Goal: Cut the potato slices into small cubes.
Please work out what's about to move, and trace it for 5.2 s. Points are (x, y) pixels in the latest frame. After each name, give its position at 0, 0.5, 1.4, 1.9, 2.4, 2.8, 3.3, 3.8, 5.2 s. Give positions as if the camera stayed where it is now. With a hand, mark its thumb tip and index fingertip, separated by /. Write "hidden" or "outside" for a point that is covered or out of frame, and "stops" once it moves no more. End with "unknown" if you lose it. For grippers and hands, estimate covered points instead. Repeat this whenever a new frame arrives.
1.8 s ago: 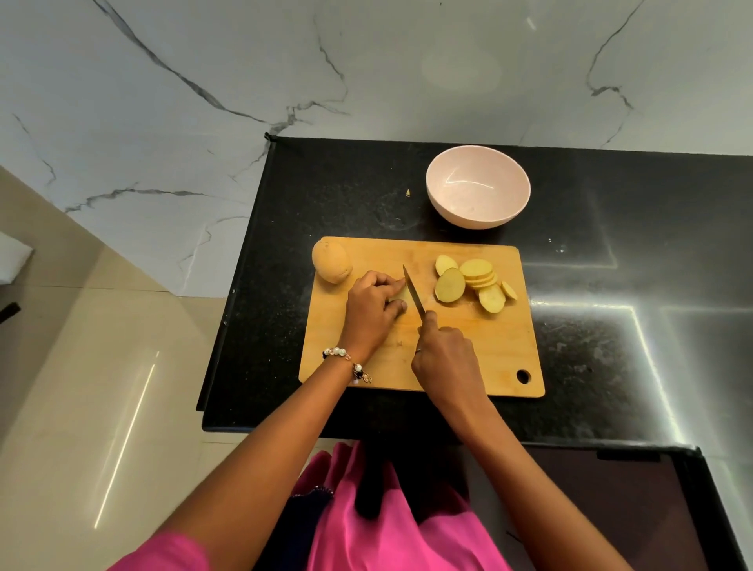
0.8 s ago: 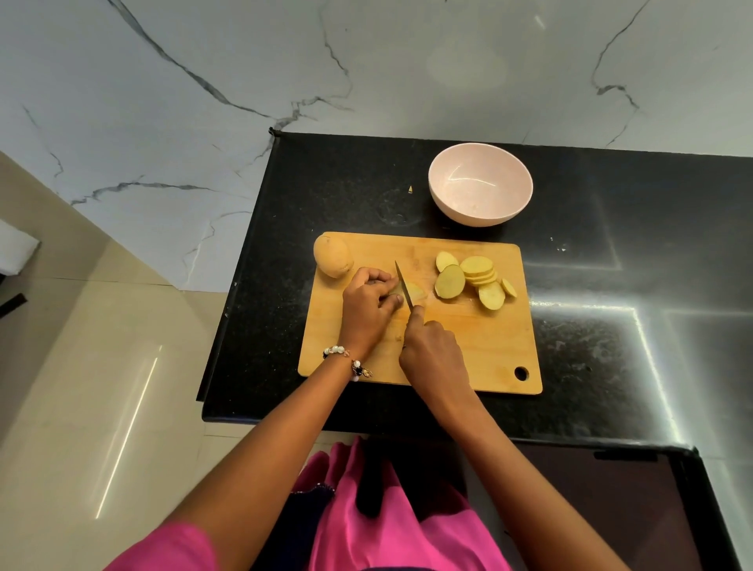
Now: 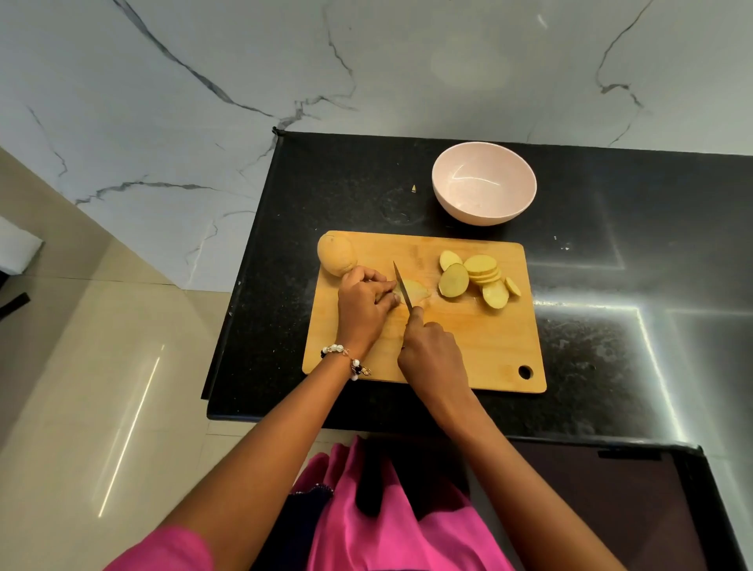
small kitchen knife: (406, 295) (407, 305) (387, 312) (425, 317) (445, 331) (431, 331) (453, 315) (447, 334) (428, 330)
thin pale potato slice: (412, 292) (408, 293) (408, 292) (431, 298) (444, 307) (444, 307) (456, 306) stops
thick round potato slice: (453, 280) (453, 280) (453, 280) (453, 280) (464, 280) (435, 240) (404, 279) (403, 292) (404, 295)
left hand: (398, 294)/(390, 280) (391, 295)/(388, 278) (357, 276)/(368, 268) (375, 255)/(385, 248) (483, 295)/(456, 268) (458, 242)/(437, 236) (415, 288)/(399, 265) (395, 295)/(399, 263) (412, 303)/(401, 272)
right hand: (423, 331)/(421, 294) (418, 338)/(421, 301) (392, 340)/(401, 308) (426, 358)/(444, 323) (447, 362)/(457, 337) (434, 363)/(443, 335) (457, 352)/(467, 320) (454, 372)/(462, 342) (439, 368)/(443, 326)

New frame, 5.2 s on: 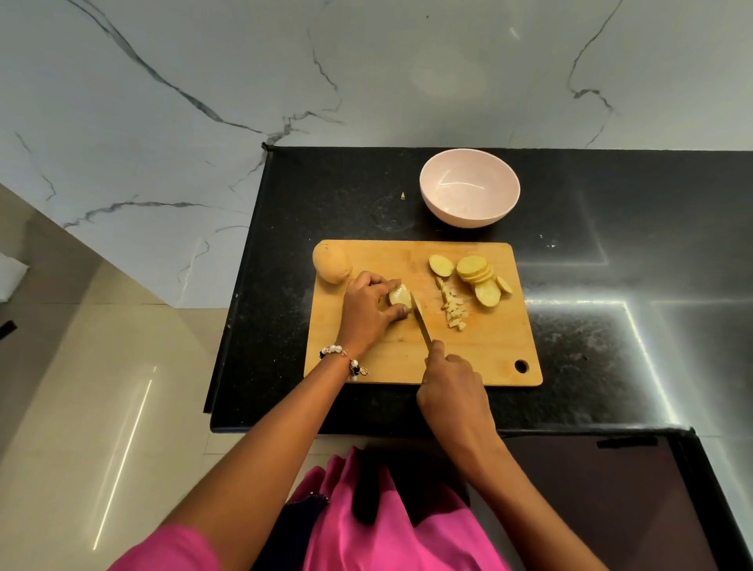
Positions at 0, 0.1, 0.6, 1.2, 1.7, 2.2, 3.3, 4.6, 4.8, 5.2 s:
small kitchen knife: (425, 330) (423, 313) (420, 317) (439, 316) (423, 307) (410, 303) (402, 297) (426, 316) (439, 305) (433, 301)
left hand: (408, 305)/(395, 275) (409, 307)/(396, 277) (408, 309)/(415, 282) (421, 311)/(400, 267) (415, 312)/(392, 272) (403, 305)/(391, 279) (397, 303)/(389, 280) (396, 296)/(384, 278) (425, 292)/(388, 283) (401, 306)/(400, 276)
right hand: (438, 366)/(439, 326) (438, 350)/(440, 311) (433, 346)/(432, 310) (449, 339)/(449, 343) (431, 329)/(432, 312) (426, 340)/(425, 301) (419, 331)/(418, 294) (440, 342)/(434, 333) (451, 333)/(447, 320) (444, 326)/(443, 304)

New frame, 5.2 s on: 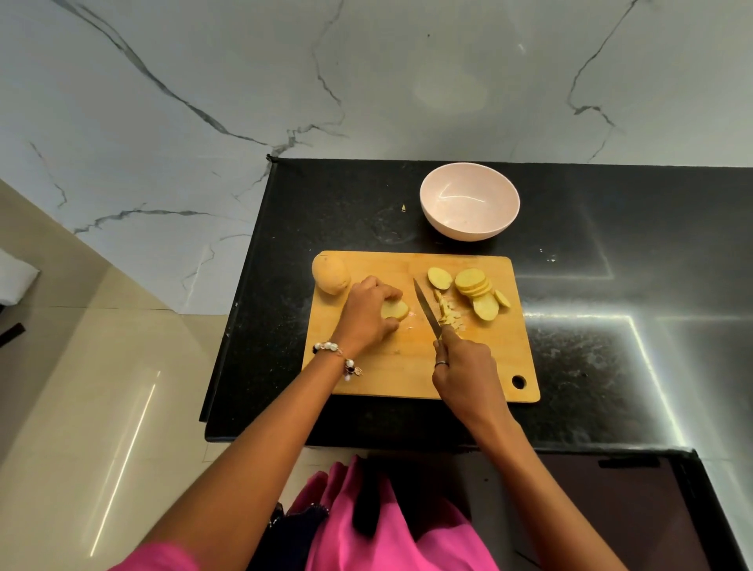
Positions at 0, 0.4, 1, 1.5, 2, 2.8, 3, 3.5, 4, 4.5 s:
small kitchen knife: (429, 314) (410, 316) (413, 323) (404, 329) (398, 318) (396, 321) (392, 316) (388, 315) (401, 339) (402, 321)
thick round potato slice: (395, 310) (393, 309) (393, 310) (392, 311) (394, 311) (394, 311) (395, 312) (394, 312) (393, 312) (411, 312)
left hand: (398, 318)/(398, 288) (403, 320)/(393, 288) (400, 319)/(389, 288) (398, 319)/(388, 291) (390, 319)/(378, 291) (388, 318)/(376, 297) (386, 316)/(375, 297) (385, 315)/(377, 299) (382, 318)/(374, 297) (356, 305)/(358, 293)
right hand: (440, 340)/(440, 317) (426, 352)/(424, 315) (427, 360)/(426, 326) (423, 377)/(421, 337) (417, 352)/(415, 312) (414, 356)/(411, 314) (409, 352)/(408, 310) (407, 348)/(404, 309) (416, 376)/(416, 338) (412, 363)/(420, 323)

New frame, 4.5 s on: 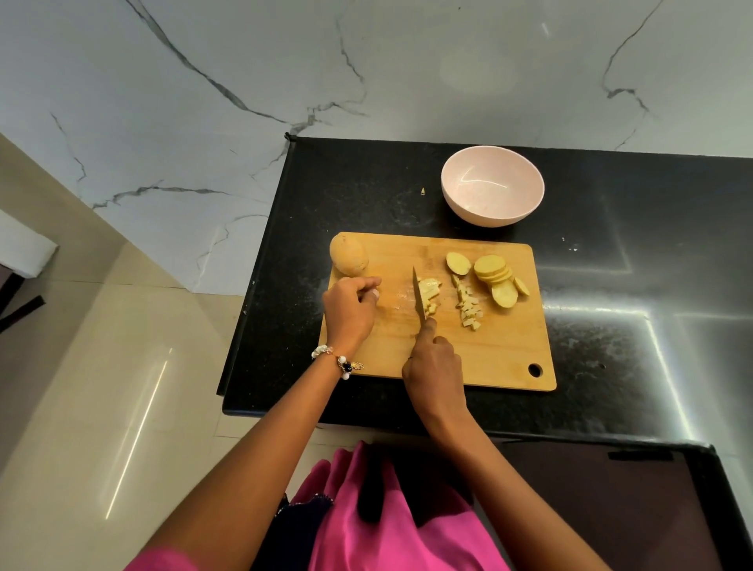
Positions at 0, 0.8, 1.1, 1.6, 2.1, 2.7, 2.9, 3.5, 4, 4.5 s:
small kitchen knife: (420, 305) (494, 313) (492, 309) (453, 301) (418, 297) (418, 295) (412, 287) (418, 300) (413, 293) (417, 313)
thick round potato slice: (429, 295) (463, 301) (463, 301) hidden hidden hidden hidden hidden hidden hidden
small oval potato slice: (458, 264) (461, 265) (454, 261) (402, 282) (401, 288) stops
left hand: (373, 287)/(376, 275) (452, 272)/(474, 246) (458, 265)/(468, 241) (404, 279)/(405, 270) (406, 294)/(397, 275) (409, 295)/(405, 278) (408, 296)/(405, 280) (408, 294)/(403, 276) stops
right hand: (429, 347)/(438, 307) (501, 338)/(508, 318) (498, 336)/(506, 316) (460, 328)/(465, 305) (427, 325)/(430, 295) (430, 331)/(432, 297) (425, 321)/(426, 289) (429, 333)/(432, 297) (426, 327)/(428, 289) (429, 353)/(432, 310)

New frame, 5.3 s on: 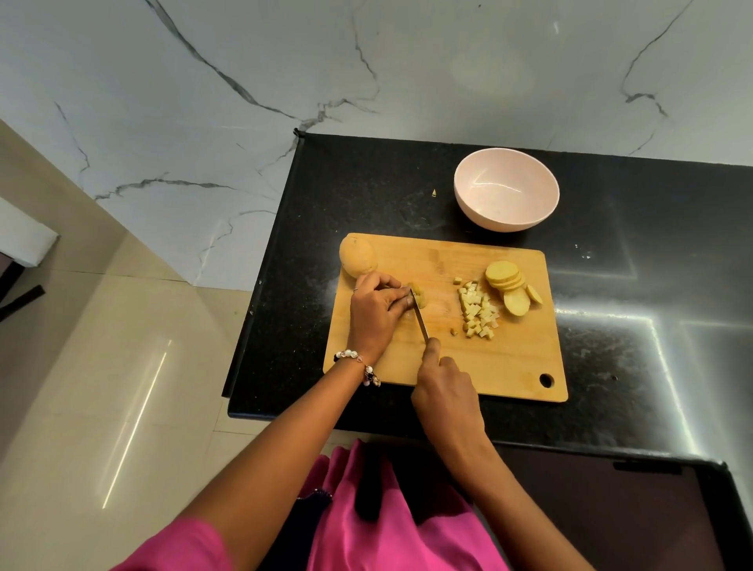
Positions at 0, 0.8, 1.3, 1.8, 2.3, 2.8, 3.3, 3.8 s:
small kitchen knife: (421, 324) (412, 306) (451, 305) (445, 303) (425, 303) (434, 321) (418, 304) (423, 315)
left hand: (410, 298)/(405, 287) (404, 297)/(402, 290) (434, 288)/(406, 282) (423, 309)/(424, 280) (421, 308)/(413, 283) (418, 309)/(409, 281) (414, 303)/(407, 285) (412, 308)/(400, 284)
right hand: (433, 371)/(437, 328) (426, 344)/(429, 305) (462, 333)/(458, 312) (454, 331)/(453, 309) (440, 339)/(440, 301) (450, 362)/(449, 322) (435, 344)/(437, 306) (440, 348)/(438, 311)

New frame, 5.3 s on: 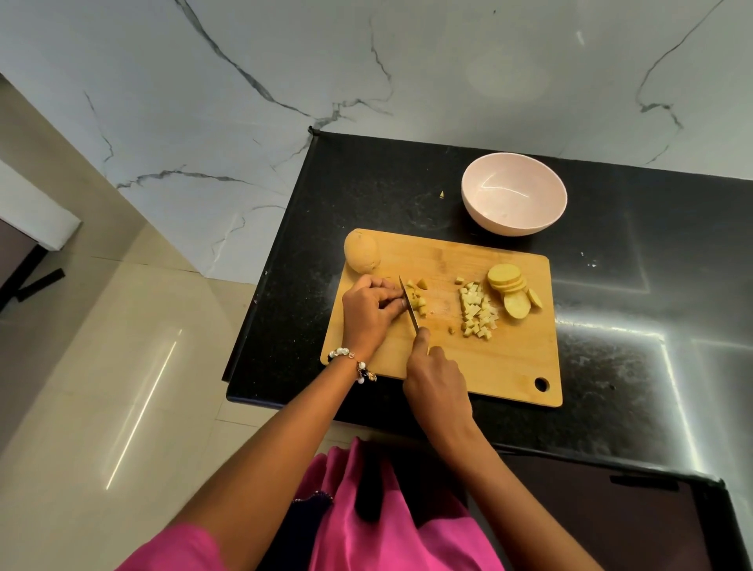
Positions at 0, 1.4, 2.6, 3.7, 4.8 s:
small kitchen knife: (413, 313) (455, 310) (502, 315) (436, 308) (427, 322)
small oval potato slice: (416, 298) (458, 302) stops
round yellow potato slice: (504, 273) (504, 273) (507, 267) (411, 300) (407, 297)
left hand: (405, 299)/(397, 287) (366, 271)/(374, 269) (508, 287)/(509, 254) (419, 314)/(408, 271) (417, 312)/(405, 272)
right hand: (425, 355)/(428, 314) (460, 351)/(470, 316) (511, 331)/(506, 320) (439, 333)/(442, 313) (438, 366)/(444, 326)

